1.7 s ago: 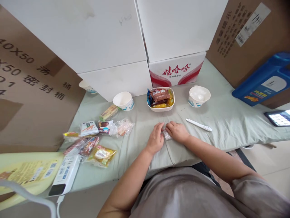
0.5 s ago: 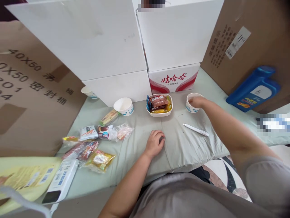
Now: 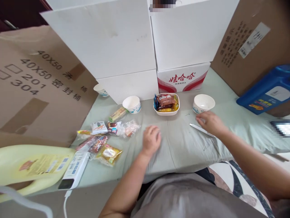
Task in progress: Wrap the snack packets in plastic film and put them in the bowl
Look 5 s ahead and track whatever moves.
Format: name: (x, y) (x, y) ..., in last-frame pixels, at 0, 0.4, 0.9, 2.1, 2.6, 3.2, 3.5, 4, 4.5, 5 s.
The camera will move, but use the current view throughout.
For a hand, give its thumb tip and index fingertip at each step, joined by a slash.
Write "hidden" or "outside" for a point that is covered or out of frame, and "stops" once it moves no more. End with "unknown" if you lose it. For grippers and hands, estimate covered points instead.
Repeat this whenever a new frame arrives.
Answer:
clear plastic film: (130, 129) (148, 130) (164, 142) (160, 145) (162, 148) (162, 145) stops
orange snack packet: (130, 130) (144, 136) (164, 145) (165, 142) (154, 134) (169, 106) (170, 102) (167, 86) (175, 93) hidden
white pen-shaped cutter: (202, 130) (200, 131) (176, 140) (210, 133) stops
left hand: (157, 132)/(159, 130) (149, 135)/(152, 132) (159, 142)/(160, 140) (163, 152)/(168, 148) (151, 139)/(152, 132) (165, 109)/(166, 104) (163, 103)/(165, 100) (163, 86)/(164, 85) (175, 93)/(175, 91) (181, 87)/(182, 83)
right hand: (198, 118)/(197, 117) (203, 133)/(200, 130) (183, 143)/(177, 139) (176, 159)/(170, 161) (173, 151)/(173, 136) (173, 149)/(173, 140) (173, 149)/(173, 140) (174, 149)/(173, 142) stops

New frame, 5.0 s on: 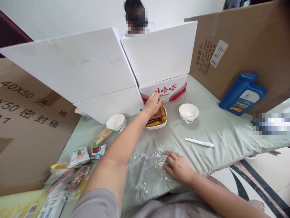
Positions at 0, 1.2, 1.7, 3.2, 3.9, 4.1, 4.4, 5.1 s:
clear plastic film: (149, 168) (159, 165) (157, 170) (150, 153) (147, 152) (150, 152) (153, 153) (152, 162)
left hand: (163, 101)/(163, 96) (148, 165)/(148, 161) (139, 197)/(142, 200) (130, 156)/(129, 155) (124, 156)/(123, 156) (138, 151)/(137, 148) (158, 163)/(155, 148) (136, 185)/(136, 172)
right hand: (165, 166)/(165, 161) (176, 159)/(175, 148) (176, 186)/(171, 175) (168, 142)/(168, 138) (161, 135)/(164, 134) (159, 136)/(163, 134) unknown

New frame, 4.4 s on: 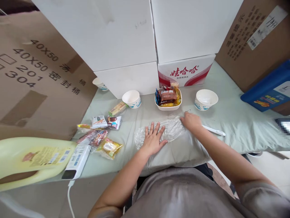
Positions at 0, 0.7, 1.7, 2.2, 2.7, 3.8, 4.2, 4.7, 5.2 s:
clear plastic film: (164, 131) (162, 137) (162, 132) (163, 139) (169, 142) (165, 134) (165, 138) (163, 138) (162, 135)
left hand: (167, 140)/(165, 127) (147, 152)/(147, 142) (152, 133)/(150, 125) (161, 144)/(158, 135) (170, 152)/(171, 143) (156, 133)/(162, 133) (161, 131)/(163, 128) (161, 134)/(165, 127) (161, 133)/(161, 133)

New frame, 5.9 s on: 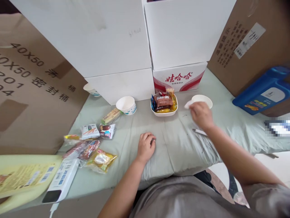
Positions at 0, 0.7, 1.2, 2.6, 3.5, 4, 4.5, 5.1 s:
white pen-shaped cutter: (202, 132) (202, 132) (202, 132) (198, 136) (201, 138) stops
brown and white snack packet: (107, 131) (110, 130) (112, 130) (164, 140) (161, 142) (163, 144) (160, 147) (160, 150)
clear plastic film: (108, 131) (111, 130) (113, 130) (164, 140) (161, 142) (165, 144) (163, 152) (163, 151)
left hand: (153, 140)/(156, 139) (125, 130)/(117, 123) (120, 132)/(116, 127) (165, 145)/(158, 135) (155, 148)/(155, 141) (154, 156)/(159, 157) (151, 158)/(155, 152) (149, 139)/(150, 136)
right hand: (189, 110)/(186, 109) (193, 108)/(192, 109) (202, 112)/(201, 110) (190, 137)/(189, 133) (174, 144)/(167, 143) (183, 142)/(178, 138) (172, 166)/(174, 167) (174, 163)/(173, 161)

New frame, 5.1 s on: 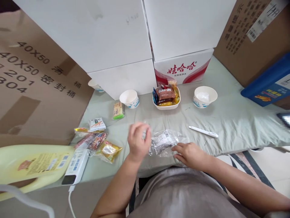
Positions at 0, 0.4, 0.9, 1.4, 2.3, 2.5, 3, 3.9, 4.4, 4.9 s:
brown and white snack packet: (161, 141) (164, 139) (161, 143) (161, 138) (161, 84) stops
clear plastic film: (165, 143) (157, 138) (154, 142) (156, 142) (153, 142) (153, 142) (164, 135) (165, 150) (169, 143) (170, 147)
left hand: (151, 131)/(152, 128) (165, 145)/(165, 133) (155, 135)/(155, 129) (162, 141)/(161, 135) (162, 87)/(160, 81) (163, 86)/(161, 75) (156, 138)/(158, 132) (148, 164)/(150, 165) (153, 138)/(156, 139) (158, 142)/(161, 141)
right hand: (175, 154)/(175, 152) (176, 138)/(171, 127) (173, 147)/(170, 130) (173, 147)/(170, 132) (174, 144)/(170, 133) (174, 143)/(170, 133) (178, 140)/(179, 128) (190, 157)/(188, 159) (187, 143)/(183, 141) (163, 142)/(159, 133)

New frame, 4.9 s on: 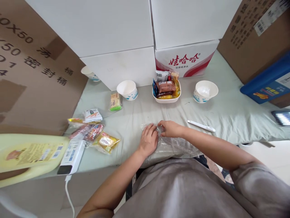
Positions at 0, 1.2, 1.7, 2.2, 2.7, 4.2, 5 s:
clear plastic film: (168, 140) (168, 137) (163, 138) (167, 142) (164, 139) (164, 140) (162, 129)
left hand: (157, 135)/(159, 134) (150, 133)/(151, 131) (145, 129)/(146, 128) (163, 142)/(166, 131) (144, 153)/(146, 145) (156, 141)/(153, 135) (161, 141)/(164, 135)
right hand: (161, 135)/(158, 126) (184, 128)/(181, 128) (180, 128)/(180, 128) (177, 138)/(174, 129) (187, 156)/(181, 143) (187, 154)/(179, 149) (157, 119)/(157, 119)

